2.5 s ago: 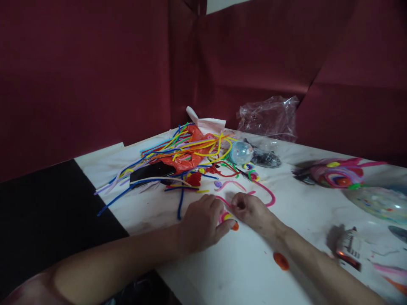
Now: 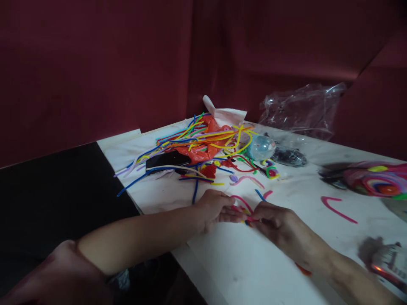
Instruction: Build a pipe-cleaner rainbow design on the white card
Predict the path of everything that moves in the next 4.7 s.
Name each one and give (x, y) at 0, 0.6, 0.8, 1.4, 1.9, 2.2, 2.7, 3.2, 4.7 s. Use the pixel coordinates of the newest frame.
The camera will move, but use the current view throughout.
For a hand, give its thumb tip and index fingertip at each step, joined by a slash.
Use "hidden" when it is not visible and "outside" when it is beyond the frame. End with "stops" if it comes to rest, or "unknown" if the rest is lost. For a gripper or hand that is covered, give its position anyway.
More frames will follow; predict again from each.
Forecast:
long pink pipe cleaner: (238, 198) (237, 206) (237, 205) (240, 204) (244, 204) (247, 209) (248, 212) (248, 212) (238, 215)
left hand: (239, 200)/(237, 203) (235, 220)/(232, 222) (236, 221)/(232, 221) (231, 221)/(227, 222) (243, 223)/(239, 221) (248, 226)/(242, 222) (248, 226)/(244, 222) (246, 226)/(243, 223) (243, 232)/(236, 218)
right hand: (251, 219)/(247, 226) (251, 221)/(247, 229) (254, 212)/(250, 223) (262, 208)/(261, 212) (262, 211)/(262, 217) (261, 214)/(262, 221) (262, 220)/(264, 230) (261, 231)/(265, 238) (264, 220)/(269, 228)

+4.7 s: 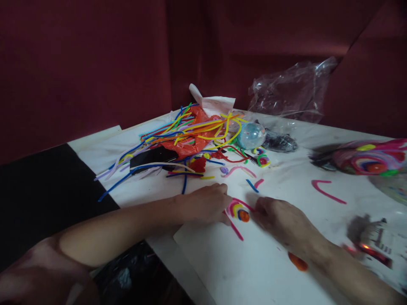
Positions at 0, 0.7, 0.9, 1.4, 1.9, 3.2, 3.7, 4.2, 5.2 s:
long pink pipe cleaner: (230, 208) (238, 203) (237, 202) (229, 201) (236, 202) (241, 205) (241, 205) (240, 203) (239, 201)
left hand: (233, 226)/(227, 212) (241, 219)/(230, 206) (241, 220)/(231, 208) (226, 203)/(229, 203) (231, 208)/(234, 206) (238, 216)/(240, 206) (238, 216)/(241, 204) (238, 220)/(242, 207) (241, 222)/(244, 199)
right hand: (255, 211)/(260, 218) (252, 219)/(255, 228) (253, 222)/(254, 230) (256, 222)/(253, 228) (256, 223)/(256, 230) (257, 225)/(254, 229) (258, 224)/(255, 229) (255, 223)/(253, 228) (253, 225)/(254, 232)

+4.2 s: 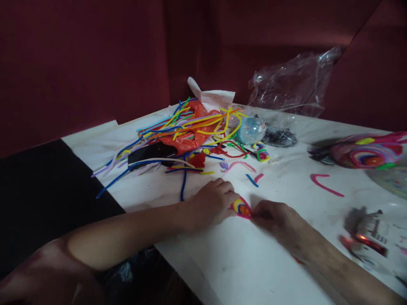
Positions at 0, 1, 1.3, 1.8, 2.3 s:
long pink pipe cleaner: (239, 197) (238, 196) (225, 189) (230, 235) outside
left hand: (238, 214)/(241, 201) (240, 216)/(244, 194) (244, 201)/(238, 181) (250, 193)/(258, 196) (376, 301)/outside
right hand: (254, 216)/(252, 222) (252, 219)/(253, 226) (252, 219)/(252, 227) (271, 248)/(270, 262) outside/(388, 285)

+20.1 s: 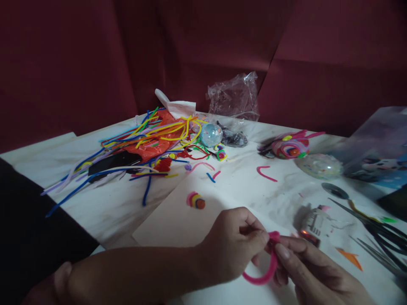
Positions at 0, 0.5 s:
left hand: (266, 236)/(264, 239) (267, 247)/(267, 251)

